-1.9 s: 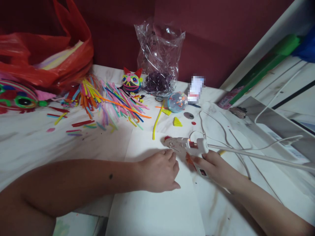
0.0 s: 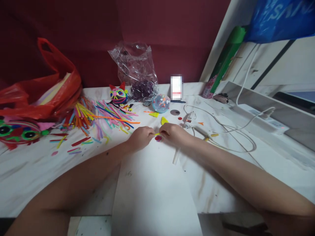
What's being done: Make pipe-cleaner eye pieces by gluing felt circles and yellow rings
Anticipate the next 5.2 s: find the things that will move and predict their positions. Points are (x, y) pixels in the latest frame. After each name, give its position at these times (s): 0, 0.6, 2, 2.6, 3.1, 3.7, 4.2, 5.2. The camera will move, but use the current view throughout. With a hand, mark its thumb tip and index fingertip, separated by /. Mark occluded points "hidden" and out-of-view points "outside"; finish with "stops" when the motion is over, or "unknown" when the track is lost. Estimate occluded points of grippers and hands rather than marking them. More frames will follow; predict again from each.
long yellow pipe cleaner: (158, 134) (194, 139) (200, 138) (160, 134) stops
right hand: (163, 133)/(160, 135) (165, 133)/(161, 135) (166, 133)/(162, 136) (168, 137)/(166, 139) (168, 138)/(166, 141) stops

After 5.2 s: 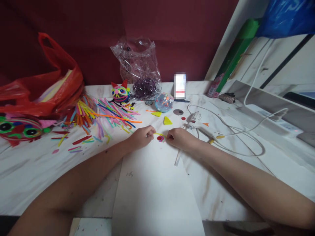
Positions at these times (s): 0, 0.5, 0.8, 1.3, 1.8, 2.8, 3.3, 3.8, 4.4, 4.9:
long yellow pipe cleaner: (161, 135) (159, 135) (160, 135) (161, 135) (160, 135) (195, 155) stops
left hand: (151, 137)/(156, 134) (152, 135)/(155, 136) (151, 136)/(154, 139) (152, 137)/(154, 140) (153, 138)/(153, 143) (155, 142)/(159, 142) (155, 142)/(158, 143) (155, 140)/(158, 142) (153, 141)/(158, 139) (153, 135)/(157, 137)
right hand: (170, 139)/(168, 142) (170, 139)/(168, 141) (170, 139)/(169, 141) (171, 139)/(169, 141) (169, 139)/(169, 141) (169, 139)/(162, 137) (170, 139)/(162, 140) stops

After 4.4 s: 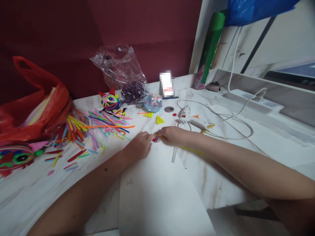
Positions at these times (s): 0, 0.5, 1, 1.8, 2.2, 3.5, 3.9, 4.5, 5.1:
white hot glue gun: (185, 115) (185, 115) (185, 115) (185, 115) (185, 115) (231, 91) (203, 106) (174, 139) (172, 139)
long yellow pipe cleaner: (190, 149) (189, 150) (189, 150) (188, 149) (192, 152) (198, 146) (190, 153) (203, 162) (204, 163)
left hand: (149, 143)/(153, 140) (148, 137)/(151, 138) (149, 137)/(153, 139) stops
right hand: (162, 138)/(157, 139) (161, 139)/(159, 140) (161, 139)/(157, 140) (164, 137)/(158, 139) (170, 135)/(169, 140) (222, 99)/(224, 94) (191, 122)/(191, 130) (173, 147)/(178, 155) (172, 146)/(180, 156)

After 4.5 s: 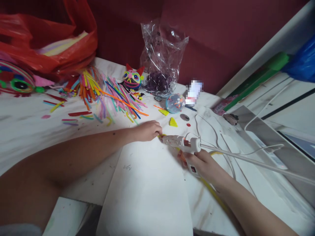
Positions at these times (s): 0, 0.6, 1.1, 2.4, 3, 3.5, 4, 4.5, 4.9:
white hot glue gun: (186, 146) (185, 145) (185, 146) (188, 145) (200, 139) (210, 129) (204, 130) (206, 129) (206, 129)
long yellow pipe cleaner: (203, 180) (203, 181) (203, 181) (203, 180) (190, 164) (192, 167) (194, 169) (195, 170) (160, 135)
right hand: (183, 153)/(182, 162) (182, 152)/(183, 164) (181, 152)/(182, 165) (184, 151)/(184, 164) (196, 147)/(192, 153) (206, 135)/(208, 137) (205, 136)/(208, 135) (184, 138)/(176, 135) (163, 139)/(158, 137)

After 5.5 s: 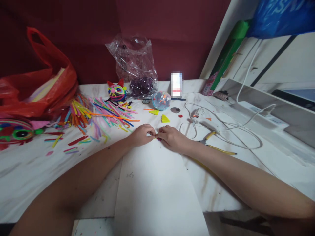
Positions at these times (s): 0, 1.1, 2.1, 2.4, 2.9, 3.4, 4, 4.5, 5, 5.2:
white hot glue gun: (197, 115) (197, 115) (197, 115) (197, 115) (201, 126) (200, 117) stops
left hand: (153, 136)/(154, 137) (151, 138)/(151, 143) (151, 137)/(153, 142) (148, 136)/(153, 140) (149, 136)/(154, 140) (149, 136)/(154, 140) (148, 136)/(154, 140) (149, 138)/(154, 142) (148, 137)/(154, 141) (151, 141)/(160, 141)
right hand: (159, 139)/(154, 138) (160, 139)/(155, 139) (175, 133)/(170, 137) (177, 133)/(178, 139) (193, 131)/(194, 134) (183, 144)/(183, 147) (180, 139)/(182, 144) (175, 136)/(171, 137) (176, 136)/(172, 139) (177, 136)/(173, 140)

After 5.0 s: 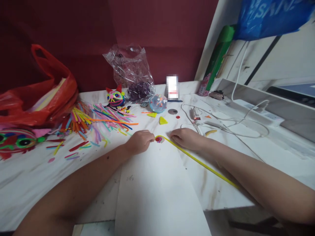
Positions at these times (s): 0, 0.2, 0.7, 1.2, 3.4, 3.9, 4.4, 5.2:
long yellow pipe cleaner: (194, 158) (194, 158) (195, 166) (196, 165) (183, 157) (190, 159) (193, 162) (210, 172)
short yellow pipe cleaner piece: (106, 142) (106, 142) (106, 142) (106, 142) (106, 142) (106, 142) (106, 145) (161, 146)
left hand: (147, 139)/(153, 143) (150, 143)/(159, 143) (156, 145)/(163, 146) (157, 146)/(164, 147) (149, 143)/(151, 146) (73, 150)/(72, 154) (102, 145)/(103, 148) (157, 146)/(157, 150)
right hand: (174, 137)/(171, 140) (175, 137)/(172, 141) (172, 147)/(177, 148) (172, 144)/(175, 147) unknown

